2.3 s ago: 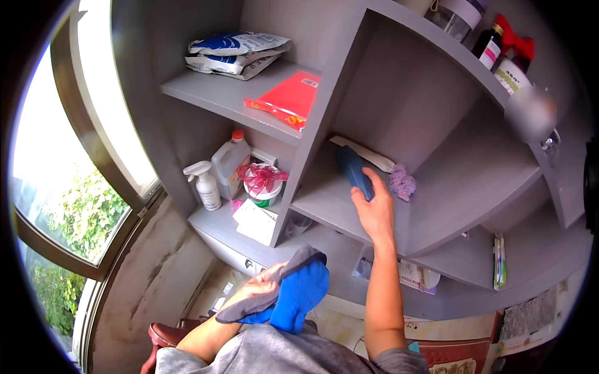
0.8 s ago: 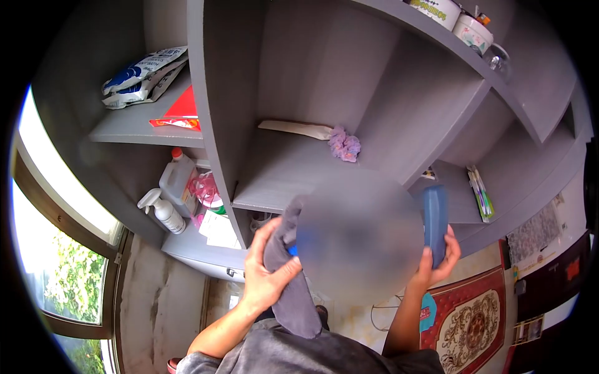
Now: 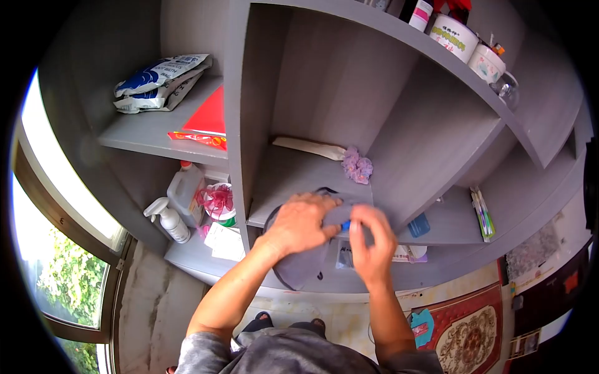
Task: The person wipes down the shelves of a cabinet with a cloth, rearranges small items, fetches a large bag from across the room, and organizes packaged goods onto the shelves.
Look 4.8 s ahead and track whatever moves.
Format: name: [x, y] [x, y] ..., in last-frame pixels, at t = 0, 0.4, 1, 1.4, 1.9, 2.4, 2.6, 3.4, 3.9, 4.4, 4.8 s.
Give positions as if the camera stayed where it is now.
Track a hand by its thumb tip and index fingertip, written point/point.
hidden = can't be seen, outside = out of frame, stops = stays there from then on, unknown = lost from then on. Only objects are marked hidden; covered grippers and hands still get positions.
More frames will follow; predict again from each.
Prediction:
gray and blue cloth: [307, 243] [314, 236] [315, 235] [312, 201] [318, 183] [329, 231] [332, 216] [307, 190] stops
white pouch with brown zipper: [311, 148] [311, 148] [333, 126] [388, 174] [405, 233] [416, 233] [412, 246] [349, 270] [326, 290] [316, 273] [288, 269]
pink-purple scrunchie: [357, 165] [352, 156] [353, 147] [379, 231] [389, 267] [393, 269] [384, 273] [382, 286] [362, 285] [345, 284] [313, 309]
left hand: [334, 224]/[330, 195] [333, 230]/[332, 201] [332, 230]/[331, 201] [308, 189]/[293, 163] [336, 160]/[323, 148] [364, 217]/[366, 202] [356, 205]/[362, 185] [303, 287]/[319, 261] [331, 286]/[328, 286] [312, 276]/[311, 273] [282, 253]/[285, 258]
right hand: [356, 223]/[358, 216] [350, 160]/[350, 148] [347, 138]/[349, 135] [385, 203]/[384, 197] [392, 248]/[396, 236] [409, 242]/[410, 231] [398, 256]/[399, 242] [396, 263]/[401, 246] [359, 271]/[354, 258] [346, 269]/[348, 265] [299, 305]/[305, 292]

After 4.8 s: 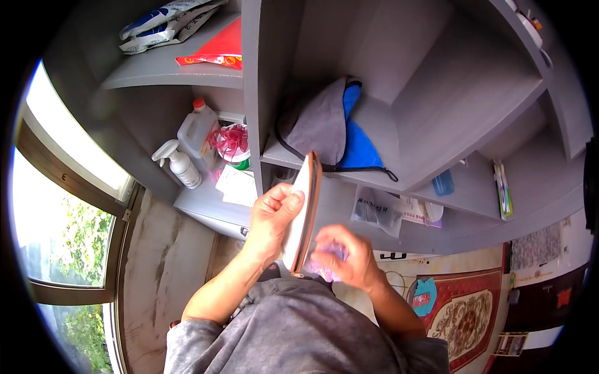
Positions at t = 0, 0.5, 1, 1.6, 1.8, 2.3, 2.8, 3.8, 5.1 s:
white pouch with brown zipper: [303, 213] [323, 215] [328, 222] [327, 225] [327, 225] [326, 228] [322, 228] [326, 222] [314, 228]
pink-purple scrunchie: [328, 261] [338, 260] [345, 265] [346, 267] [343, 256] [348, 268] [346, 267] [340, 262] [341, 263]
left hand: [298, 193]/[302, 200] [316, 227]/[310, 197] [314, 225]/[312, 230] [309, 225]/[306, 232] [313, 231]/[307, 239] [305, 227]/[303, 235] [297, 227]/[298, 235] [316, 252]/[307, 237] [320, 247]/[316, 237]
right hand: [313, 255]/[321, 241] [326, 235]/[326, 232] [333, 238]/[335, 239] [333, 239]/[335, 240] [324, 243]/[330, 234] [331, 238]/[328, 234] [328, 241]/[327, 237] [323, 233]/[325, 230] [328, 238]/[331, 235]

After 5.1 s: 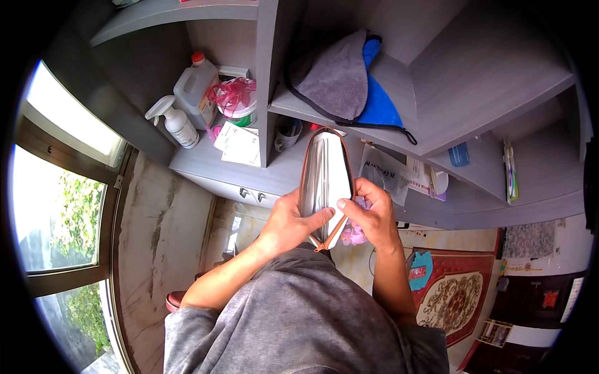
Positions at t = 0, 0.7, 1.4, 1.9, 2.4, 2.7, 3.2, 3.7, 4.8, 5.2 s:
white pouch with brown zipper: [326, 189] [311, 187] [310, 193] [320, 203] [318, 206] [321, 210] [322, 216] [302, 195] [299, 199] [273, 187]
pink-purple scrunchie: [354, 229] [352, 229] [356, 226] [339, 179] [347, 189] [349, 190] [355, 187] [342, 195] [338, 197] [324, 241]
thin metal utensil: hidden hidden hidden [319, 193] [323, 197] [327, 199] [331, 201] hidden hidden hidden
left hand: [331, 210]/[327, 199] [313, 204]/[318, 201] [307, 201]/[314, 194] [320, 208]/[322, 207] [325, 215]/[326, 210] [329, 220]/[330, 217] [328, 220]/[331, 218] [302, 194]/[305, 193] [298, 218]/[297, 181] [264, 170]/[271, 164]
right hand: [342, 201]/[344, 198] [340, 217]/[341, 210] [339, 212]/[342, 187] [327, 168]/[328, 161] [331, 157]/[328, 163] [336, 158]/[332, 163] [342, 155]/[340, 158] [322, 199]/[329, 180] [313, 189]/[308, 182] [304, 236]/[310, 227]

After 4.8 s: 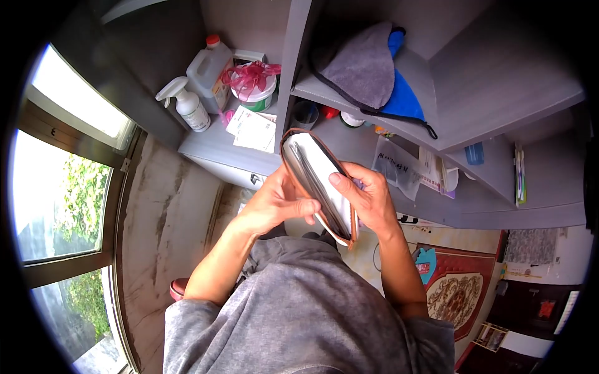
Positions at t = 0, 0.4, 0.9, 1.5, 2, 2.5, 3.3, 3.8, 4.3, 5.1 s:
gray and blue cloth: [367, 75] [367, 75] [367, 75] [367, 75] [367, 75] [367, 75] [367, 75] [367, 75] [379, 82] [408, 62]
white pouch with brown zipper: [319, 187] [292, 173] [290, 157] [326, 200] [315, 174] [333, 182] [356, 150] [463, 176] [459, 127] [402, 131]
pink-purple scrunchie: [359, 187] [342, 232] [337, 238] [360, 224] [376, 209] [376, 204] [432, 166] [445, 155] [450, 112] [428, 110]
left hand: [318, 206]/[318, 169] [284, 155]/[290, 150] [309, 187]/[309, 176] [318, 233]/[320, 217] [319, 206]/[327, 186] [333, 192]/[342, 184] [353, 147]/[353, 158] [426, 143]/[426, 133] [405, 91]/[408, 81] [431, 64]/[433, 45]
right hand: [334, 177]/[328, 170] [322, 225]/[327, 216] [327, 214]/[327, 221] [369, 167]/[358, 189] [406, 185]/[387, 162] [408, 193]/[405, 163] [457, 168]/[458, 142] [460, 175]/[447, 158] [451, 131]/[453, 116] [410, 137]/[413, 118]

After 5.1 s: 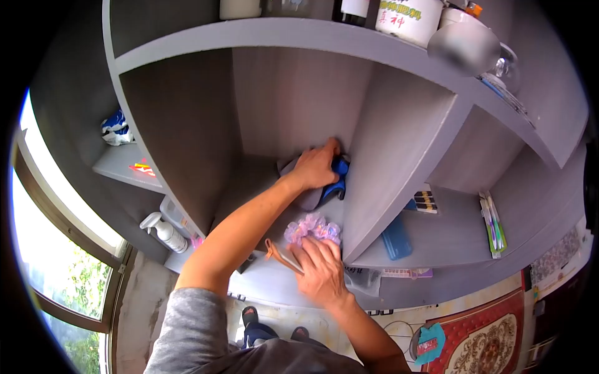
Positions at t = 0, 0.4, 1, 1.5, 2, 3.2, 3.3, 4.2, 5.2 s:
gray and blue cloth: [316, 180] [294, 169] [297, 173] [278, 263] [282, 219] [272, 259] [245, 229] [261, 246] [261, 247]
white pouch with brown zipper: [286, 258] [298, 276] [289, 272] [343, 315] [352, 300] [343, 320] [335, 310] [269, 162] [298, 166]
pink-purple scrunchie: [313, 232] [315, 240] [313, 238] [316, 329] [326, 295] [314, 325] [311, 312] [321, 158] [277, 169]
left hand: [333, 176]/[334, 154] [304, 150]/[290, 126] [330, 181]/[336, 172] [300, 292]/[322, 293] [314, 236]/[328, 222] [294, 243]/[290, 220] [270, 218]/[263, 200] [304, 247]/[300, 226] [299, 261]/[297, 243]
right hand: [298, 261]/[295, 245] [299, 273]/[296, 257] [298, 267]/[292, 255] [334, 330]/[324, 323] [343, 306]/[332, 299] [329, 333]/[317, 326] [322, 325]/[312, 317] [269, 169]/[275, 164] [244, 166]/[243, 154]

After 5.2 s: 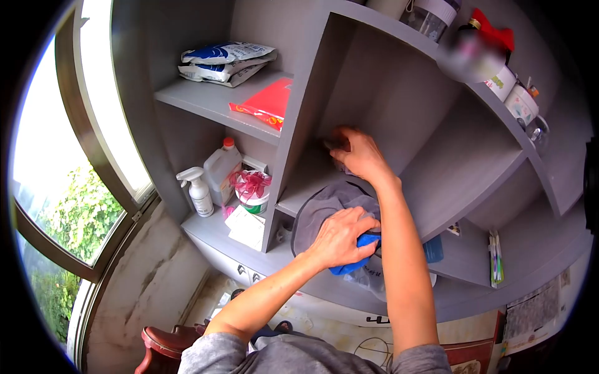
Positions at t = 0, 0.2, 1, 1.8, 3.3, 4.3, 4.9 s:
gray and blue cloth: [337, 224] [329, 270] [325, 326] [318, 285] [344, 239] [353, 229] [383, 215]
small black hairpin: hidden hidden hidden hidden [392, 207] [414, 237] [417, 238]
left hand: [373, 243]/[374, 226] [353, 293]/[355, 276] [339, 323]/[344, 310] [320, 275]/[314, 257] [347, 191]/[345, 184] [394, 231]/[401, 210] [404, 187]/[402, 177]
right hand: [337, 148]/[336, 137] [304, 196]/[298, 190] [305, 176]/[302, 168] [318, 195]/[320, 189] [391, 220]/[398, 207] [420, 234]/[420, 234] [420, 238]/[423, 236]

